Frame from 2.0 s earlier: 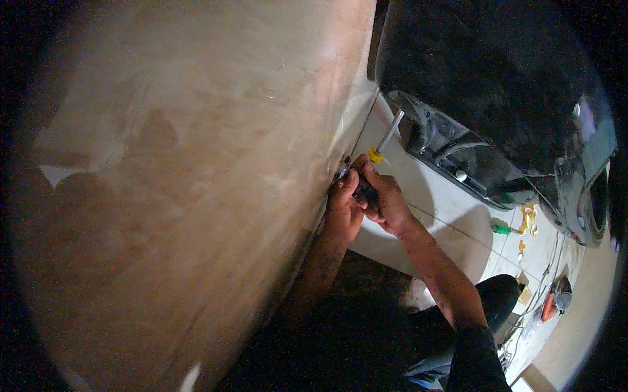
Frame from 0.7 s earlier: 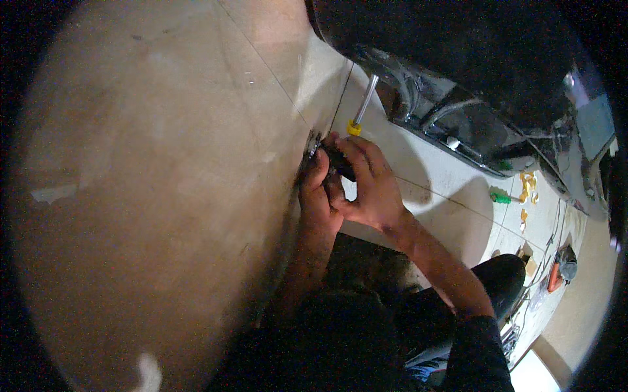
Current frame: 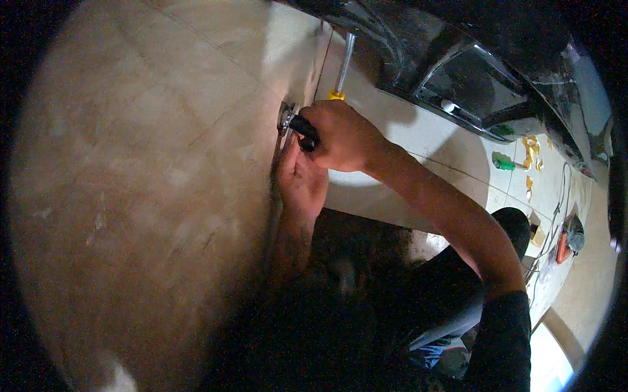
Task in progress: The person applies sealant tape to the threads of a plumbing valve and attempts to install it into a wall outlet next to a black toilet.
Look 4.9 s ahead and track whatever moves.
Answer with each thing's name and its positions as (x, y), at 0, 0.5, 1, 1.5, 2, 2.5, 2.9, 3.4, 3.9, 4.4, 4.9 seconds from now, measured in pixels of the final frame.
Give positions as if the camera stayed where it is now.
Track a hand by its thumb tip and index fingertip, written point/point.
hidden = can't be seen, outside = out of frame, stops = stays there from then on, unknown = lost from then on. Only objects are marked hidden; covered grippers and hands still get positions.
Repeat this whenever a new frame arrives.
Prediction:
black angle valve with chrome flange: (302, 127) (304, 125) (301, 122) (307, 126) (314, 129) (310, 126) (316, 127) (324, 132) (317, 130) (318, 132) (394, 137)
left hand: (284, 138)/(298, 119) (284, 132)/(309, 124) (290, 138)/(305, 119) (276, 139)/(298, 124) (272, 133)/(294, 116) (283, 142)/(307, 139) (303, 138)/(322, 123) (299, 137)/(319, 126) (304, 137)/(308, 115) (302, 141)/(311, 122) (345, 140)/(337, 113)
right hand: (309, 141)/(309, 125) (307, 153)/(305, 145) (310, 147)/(311, 113) (315, 144)/(311, 114) (322, 142)/(326, 118) (309, 140)/(317, 119) (319, 138)/(323, 120) (303, 129)/(320, 144) (327, 150)/(320, 116) (329, 143)/(313, 116) (382, 159)/(379, 123)

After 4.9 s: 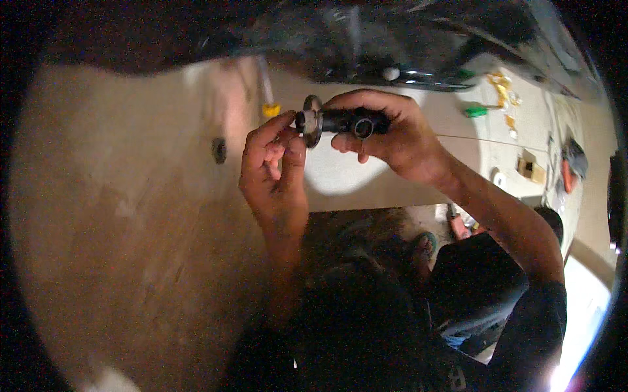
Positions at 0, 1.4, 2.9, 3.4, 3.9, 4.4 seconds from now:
black angle valve with chrome flange: (343, 122) (581, 235) (542, 272) (542, 285) (520, 289) (579, 286)
left hand: (293, 143)/(278, 119) (583, 227)/(574, 184) (544, 242)/(537, 255) (543, 277)/(527, 215) (511, 276)/(502, 205) (504, 218)/(533, 162)
right hand: (340, 149)/(325, 113) (568, 224)/(595, 223) (536, 264)/(558, 266) (540, 281)/(556, 279) (523, 293)/(539, 290) (568, 294)/(588, 295)

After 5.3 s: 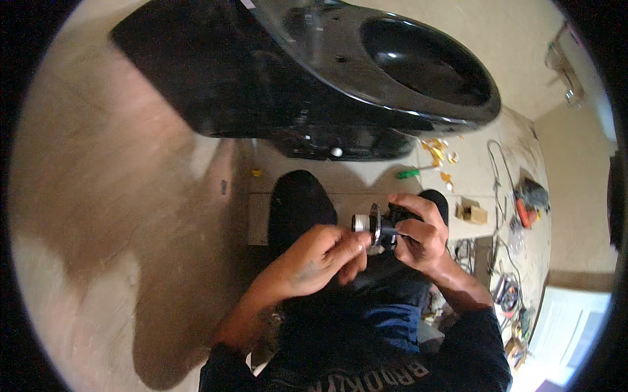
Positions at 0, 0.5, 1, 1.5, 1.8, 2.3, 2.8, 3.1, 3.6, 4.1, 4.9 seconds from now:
black angle valve with chrome flange: (385, 226) (272, 193) (249, 194) (249, 192) (245, 191) (241, 190) (246, 185) (246, 191) (247, 189) (248, 187) (249, 193)
left hand: (366, 244)/(355, 259) (257, 214)/(265, 214) (243, 204)/(252, 206) (243, 202)/(250, 201) (241, 202)/(246, 201) (234, 202)/(243, 199) (233, 200)/(240, 193) (234, 193)/(242, 188) (233, 184)/(243, 179) (236, 194)/(243, 188) (235, 186)/(247, 183)
right hand: (392, 225)/(399, 219) (275, 201)/(273, 184) (255, 202)/(252, 186) (254, 200)/(252, 184) (253, 199)/(248, 183) (248, 198)/(243, 184) (242, 191)/(248, 185) (238, 186)/(242, 192) (253, 195)/(257, 177) (253, 195)/(254, 186) (243, 179)/(242, 195)

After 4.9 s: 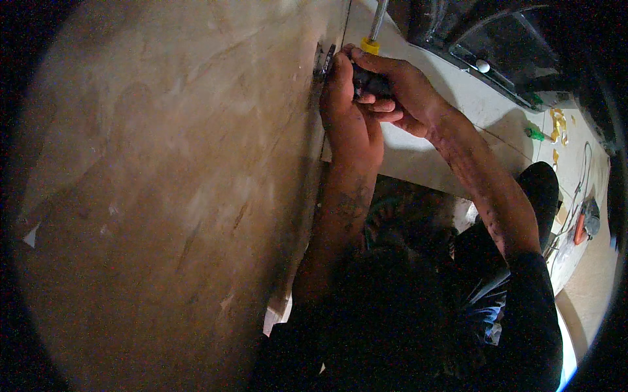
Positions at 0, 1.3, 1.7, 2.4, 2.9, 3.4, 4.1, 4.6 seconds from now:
black angle valve with chrome flange: (363, 80) (361, 82) (349, 80) (356, 89) (341, 85) (333, 75) (332, 79) (327, 87)
left hand: (339, 62)/(360, 62) (332, 69)/(348, 61) (322, 68)/(330, 56) (326, 75)/(342, 72) (323, 71)/(343, 61) (312, 117)/(349, 102) (316, 115)/(341, 105) (323, 118)/(344, 106)
right hand: (357, 53)/(347, 81) (360, 57)/(345, 77) (346, 106)/(350, 58) (358, 56)/(347, 93) (349, 98)/(348, 62) (345, 97)/(343, 73) (312, 97)/(321, 108) (323, 58)/(317, 99)

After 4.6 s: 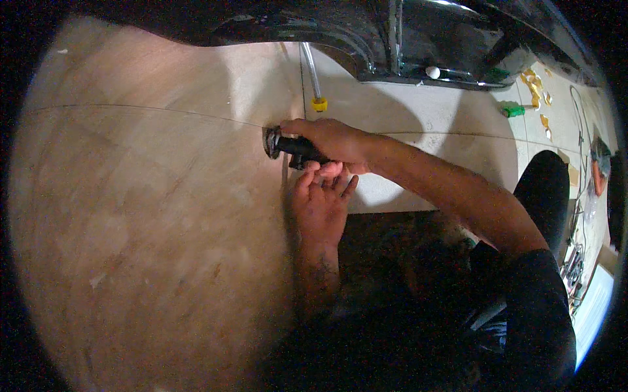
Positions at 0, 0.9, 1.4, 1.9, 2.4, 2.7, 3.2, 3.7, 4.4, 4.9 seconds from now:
black angle valve with chrome flange: (296, 148) (338, 173) (377, 175) (377, 178) (378, 180) (382, 178) (379, 191) (383, 183) (387, 185) (425, 163)
left hand: (303, 175)/(318, 160) (318, 175)/(332, 155) (347, 183)/(350, 171) (375, 191)/(365, 180) (369, 180)/(361, 170) (384, 182)/(367, 162) (396, 186)/(356, 152) (395, 189)/(354, 142) (397, 193)/(365, 151) (439, 178)/(410, 144)
right hand: (285, 125)/(292, 161) (326, 161)/(340, 173) (277, 144)/(273, 134) (288, 154)/(282, 140) (376, 110)/(367, 116) (389, 160)/(380, 133) (394, 188)/(386, 176) (411, 184)/(396, 174) (480, 89)/(472, 94) (422, 199)/(434, 149)

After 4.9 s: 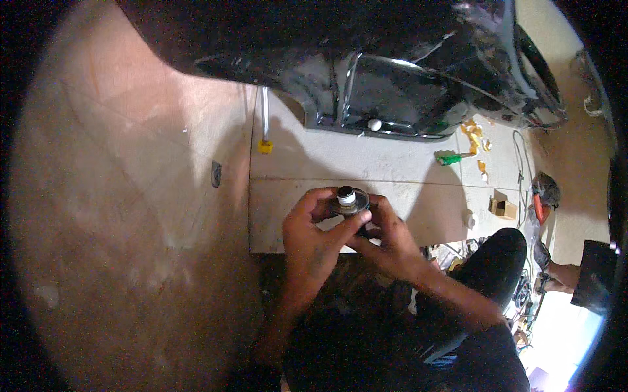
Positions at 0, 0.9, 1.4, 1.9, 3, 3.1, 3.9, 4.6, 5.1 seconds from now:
black angle valve with chrome flange: (354, 208) (249, 169) (246, 173) (306, 180) (367, 202) (369, 202) (447, 197) (500, 194) (516, 193)
left hand: (366, 221)/(341, 191) (223, 174)/(245, 160) (218, 183)/(240, 162) (271, 187)/(271, 184) (328, 215)/(323, 212) (328, 217)/(323, 216) (317, 204)/(314, 201) (462, 207)/(463, 187) (308, 221)/(301, 205)
right hand: (351, 241)/(364, 196) (256, 187)/(267, 169) unknown

